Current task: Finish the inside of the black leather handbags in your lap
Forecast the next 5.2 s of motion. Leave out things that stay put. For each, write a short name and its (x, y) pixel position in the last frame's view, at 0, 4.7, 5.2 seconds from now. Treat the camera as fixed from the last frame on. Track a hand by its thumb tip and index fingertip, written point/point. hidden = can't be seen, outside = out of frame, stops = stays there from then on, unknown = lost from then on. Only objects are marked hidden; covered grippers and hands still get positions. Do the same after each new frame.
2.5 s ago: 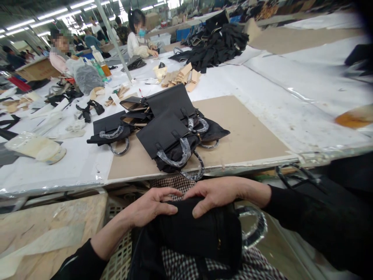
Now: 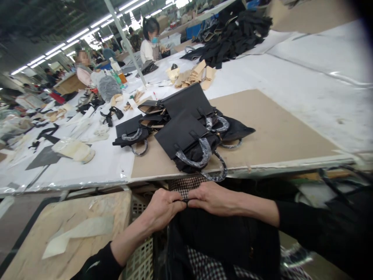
black leather handbag with lining pulled out: (219, 240) (224, 216) (256, 225)
left hand: (186, 204)/(180, 213) (216, 203)/(211, 192) (229, 205)/(221, 208)
right hand: (192, 204)/(199, 208) (226, 199)/(224, 193) (233, 212)/(226, 208)

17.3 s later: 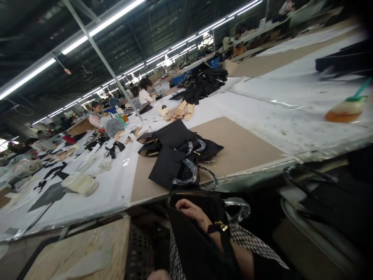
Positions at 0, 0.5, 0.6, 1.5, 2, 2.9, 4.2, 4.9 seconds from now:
black leather handbag with lining pulled out: (198, 237) (186, 237) (184, 242) (162, 240) (172, 239) (180, 243) (181, 237) (183, 234)
right hand: (179, 207)/(174, 209) (219, 249)/(218, 252) (188, 223)/(180, 213) (154, 220)/(155, 214) (152, 215)/(156, 212) (173, 206)/(180, 207) (175, 206)/(180, 206) (183, 200)/(183, 194)

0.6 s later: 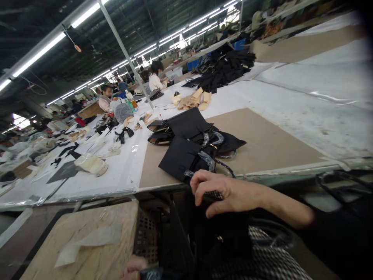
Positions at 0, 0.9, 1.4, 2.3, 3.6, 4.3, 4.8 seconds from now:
black leather handbag with lining pulled out: (207, 241) (173, 229) (184, 230) (194, 237) (195, 230) stops
right hand: (212, 221)/(201, 210) (166, 209)/(167, 203) (163, 203)/(168, 201) (187, 198)/(194, 200) (189, 198)/(194, 199) (198, 194)/(198, 187) (205, 187)/(202, 183)

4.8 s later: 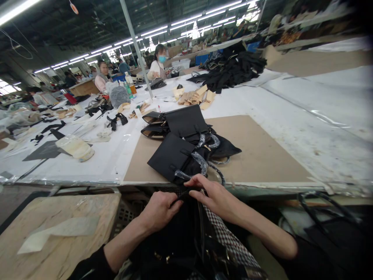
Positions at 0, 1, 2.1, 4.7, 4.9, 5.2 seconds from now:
black leather handbag with lining pulled out: (178, 237) (195, 249) (199, 240) hidden (186, 229) (173, 247)
left hand: (181, 202)/(177, 210) (175, 220)/(180, 206) (187, 205)/(182, 200) (182, 217)/(174, 220) (181, 211)/(179, 214) (170, 222)/(171, 210)
right hand: (194, 194)/(191, 189) (224, 221)/(212, 206) (217, 216)/(209, 215) unknown

